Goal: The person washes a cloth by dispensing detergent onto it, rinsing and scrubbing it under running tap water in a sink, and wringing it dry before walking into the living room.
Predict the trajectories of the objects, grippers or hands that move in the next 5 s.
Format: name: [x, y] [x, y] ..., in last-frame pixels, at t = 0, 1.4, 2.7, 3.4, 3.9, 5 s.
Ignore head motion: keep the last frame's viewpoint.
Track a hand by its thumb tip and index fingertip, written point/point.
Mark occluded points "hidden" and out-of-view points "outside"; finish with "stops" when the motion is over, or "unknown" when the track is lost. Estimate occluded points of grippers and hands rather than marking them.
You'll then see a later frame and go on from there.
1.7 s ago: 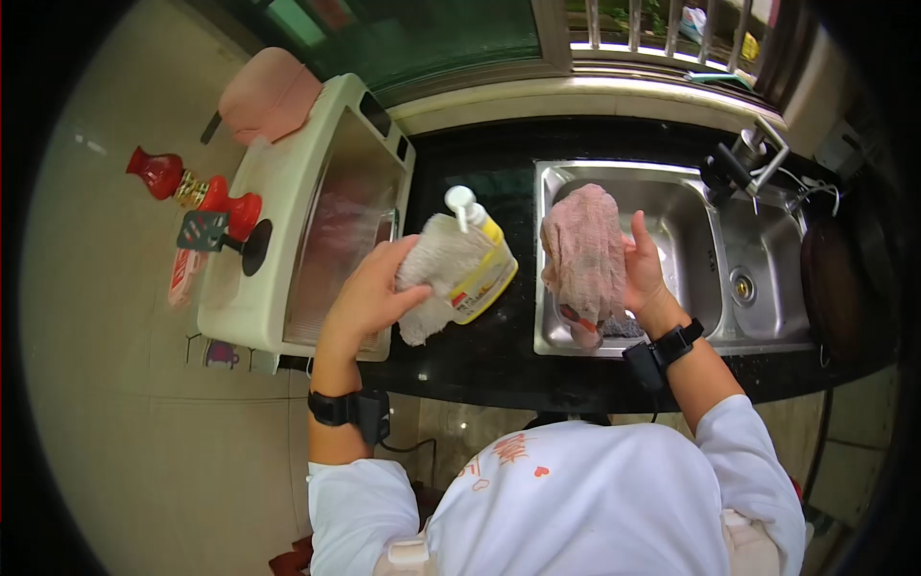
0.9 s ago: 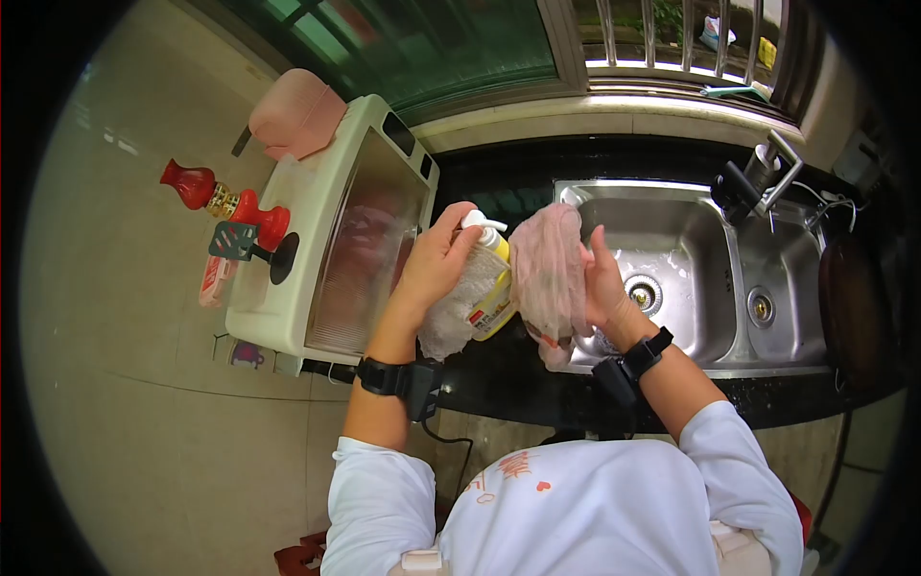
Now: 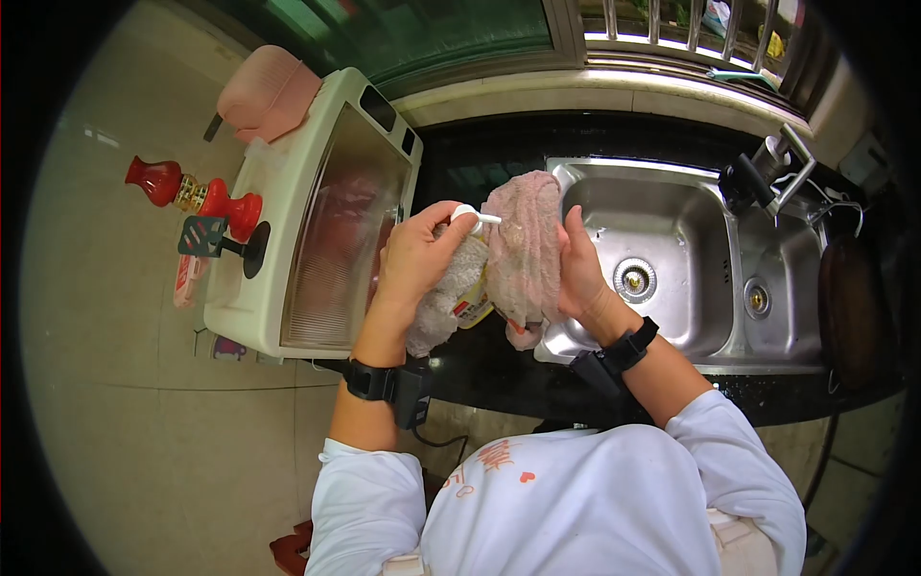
pink cloth: [524, 255] [701, 303] [678, 292] [691, 253] [712, 233] [702, 230]
metal faucet handle: hidden [811, 237] [782, 200] stops
left hand: [470, 214]/[467, 210] [665, 290]/[661, 291] [654, 272]/[666, 260] [669, 232]/[676, 215] [679, 207]/[693, 201] [657, 197]/[681, 201]
right hand: [578, 201]/[512, 202] [739, 291]/[734, 273] [783, 205]/[774, 211] [718, 243]/[705, 249] [767, 221]/[757, 211] [760, 224]/[743, 216]

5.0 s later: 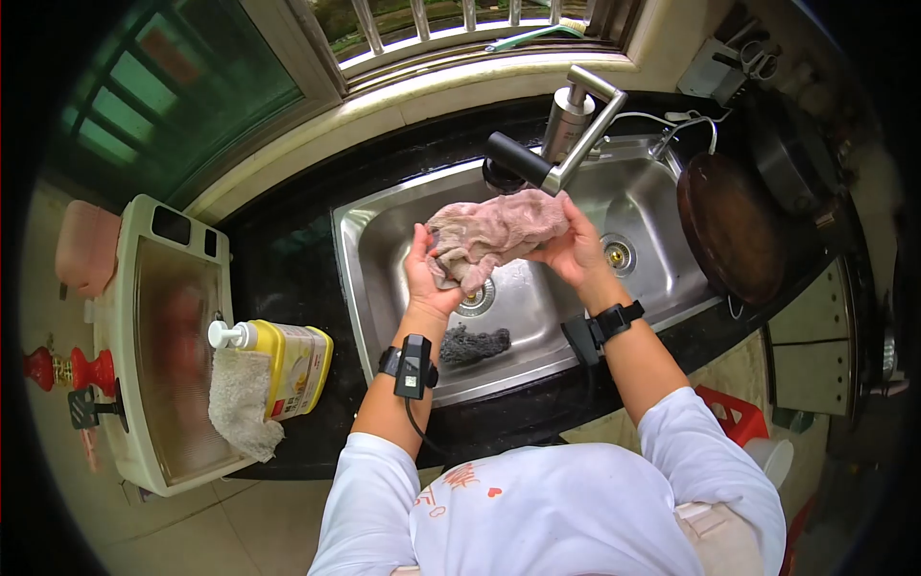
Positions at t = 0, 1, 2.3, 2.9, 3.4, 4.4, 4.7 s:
pink cloth: [492, 233] [493, 296] [495, 233] [489, 232] [463, 229] [476, 239] [469, 235]
left hand: [426, 220]/[458, 211] [467, 261]/[485, 260] [427, 243]/[472, 226] [477, 206]/[485, 202] [481, 225]/[485, 215] [473, 222]/[492, 216] [451, 214]/[467, 210]
right hand: [566, 195]/[543, 194] [492, 260]/[504, 257] [543, 187]/[509, 186] [517, 209]/[510, 201] [490, 220]/[499, 220] [483, 218]/[496, 214] [491, 215]/[490, 215]

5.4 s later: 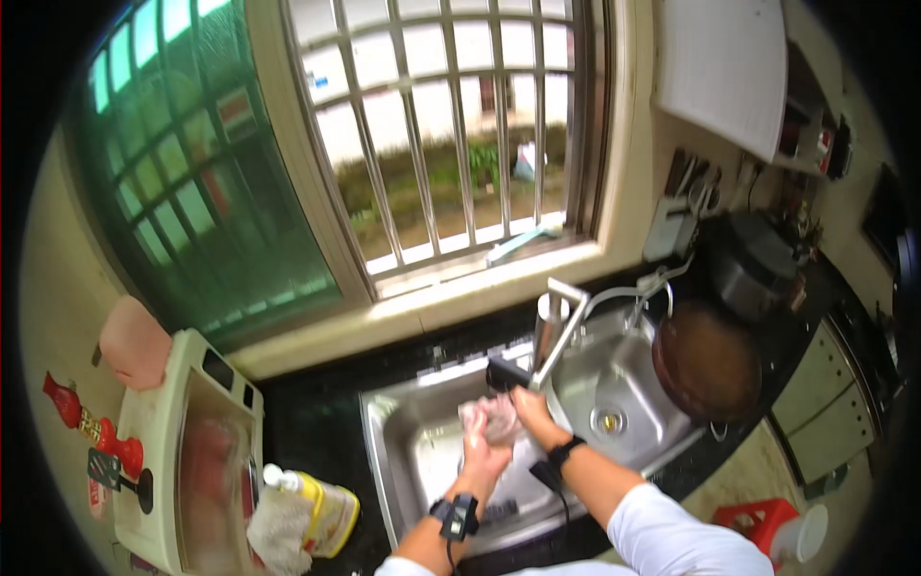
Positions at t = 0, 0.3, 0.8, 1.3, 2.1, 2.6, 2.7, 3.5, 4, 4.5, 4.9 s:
pink cloth: [492, 418] [468, 417] [466, 420] [489, 421] [492, 428] [490, 418] [492, 417] [501, 430] [500, 431] [485, 435] [498, 443]
left hand: [481, 406]/[488, 400] [459, 401]/[470, 403] [465, 403]/[476, 404] [486, 405]/[501, 400] [476, 410]/[490, 404] [457, 404]/[480, 397] [457, 402]/[479, 397] [474, 429]/[481, 418] [466, 427]/[489, 436] [476, 420]/[496, 415] [486, 415]/[507, 421]
right hand: [506, 387]/[512, 379] [475, 416]/[483, 409] [473, 417]/[480, 408] [503, 387]/[512, 390] [502, 405]/[511, 397] [516, 406]/[509, 406] [519, 400]/[512, 396] [511, 391]/[516, 390] [492, 396]/[489, 399] [484, 415]/[493, 416] [489, 407]/[501, 411]

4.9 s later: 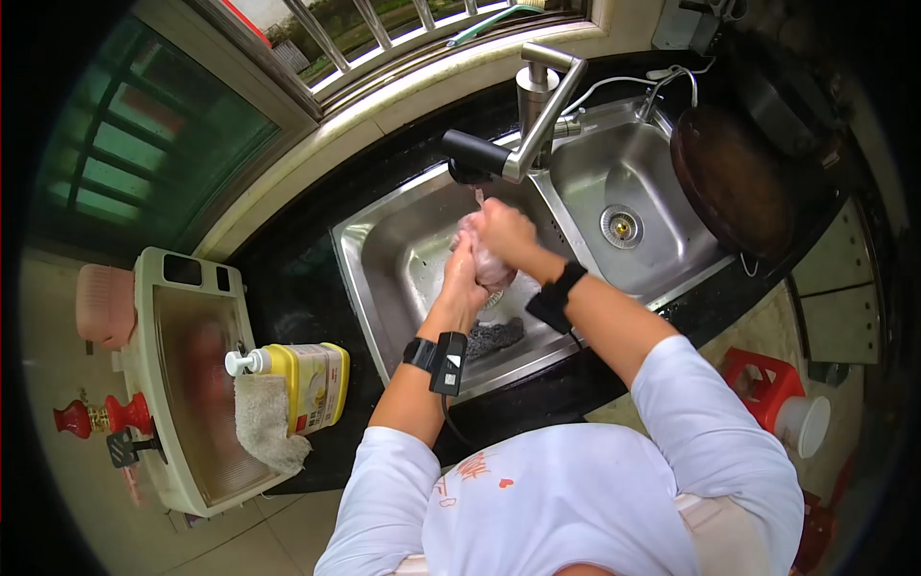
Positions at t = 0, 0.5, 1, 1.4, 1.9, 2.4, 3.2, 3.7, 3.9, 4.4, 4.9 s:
pink cloth: [488, 256] [493, 225] [479, 242] [487, 261] [494, 254] [495, 231] [472, 246] [477, 252] [486, 267] [506, 253] [511, 226]
left hand: [468, 223]/[496, 227] [464, 226]/[465, 218] [442, 190]/[457, 196] [459, 205]/[479, 204] [480, 200]/[499, 207] [453, 193]/[473, 204] [468, 229]/[483, 222] [452, 218]/[502, 223] [469, 213]/[504, 220] [479, 234]/[502, 237] [476, 198]/[499, 201]
right hand: [472, 212]/[489, 215] [495, 177]/[491, 178] [497, 211]/[495, 213] [472, 195]/[482, 197] [501, 189]/[503, 184] [494, 194]/[484, 197] [461, 244]/[467, 230] [473, 258]/[472, 217] [482, 301]/[473, 245] [484, 254]/[491, 240] [518, 198]/[514, 192]

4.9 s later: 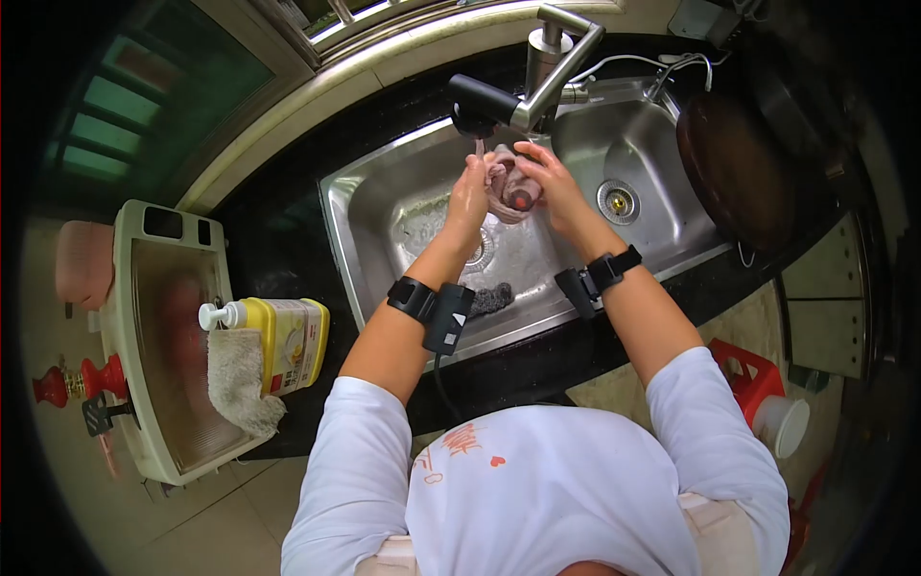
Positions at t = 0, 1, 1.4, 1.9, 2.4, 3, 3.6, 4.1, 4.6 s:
pink cloth: [509, 184] [484, 199] [468, 178] [495, 179] [495, 182] [486, 189] [492, 223] [472, 177] [484, 169]
left hand: [475, 152]/[499, 159] [478, 161]/[486, 151] [426, 152]/[426, 146] [440, 169]/[431, 153] [443, 154]/[444, 156] [474, 171]/[493, 175] [454, 166]/[481, 167] [436, 192]/[475, 216] [446, 210]/[490, 235]
right hand: [520, 156]/[516, 151] [506, 167]/[496, 189] [525, 124]/[512, 129] [553, 107]/[546, 104] [536, 156]/[537, 112] [489, 143]/[496, 156] [476, 181]/[473, 174] [508, 127]/[500, 128] [522, 131]/[510, 127]

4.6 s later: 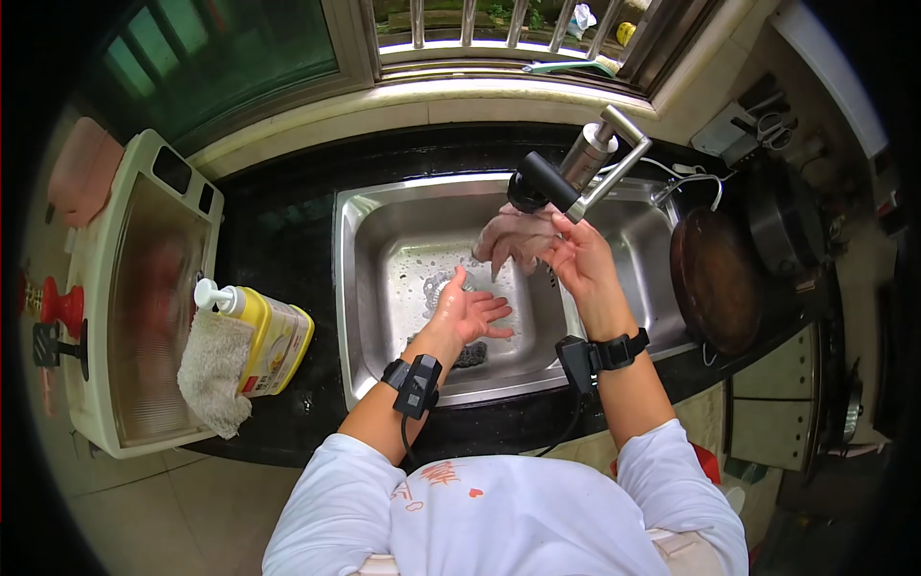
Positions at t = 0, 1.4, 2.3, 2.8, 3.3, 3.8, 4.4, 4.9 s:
pink cloth: [517, 238] [501, 304] [505, 285] [503, 308] [495, 257] [496, 255] [506, 256] [513, 247]
left hand: [459, 262]/[488, 295] [504, 286]/[516, 295] [499, 251]/[494, 256] [514, 269]/[504, 263] [492, 247]/[472, 248] [476, 239]/[477, 236] [483, 245]/[481, 239] [463, 221]/[456, 213]
right hand: [561, 214]/[551, 208] [505, 256]/[502, 265] [509, 250]/[505, 265] [496, 264]/[482, 276] [511, 254]/[509, 244] [522, 248]/[519, 228] [536, 221]/[527, 213] [596, 197]/[578, 191]

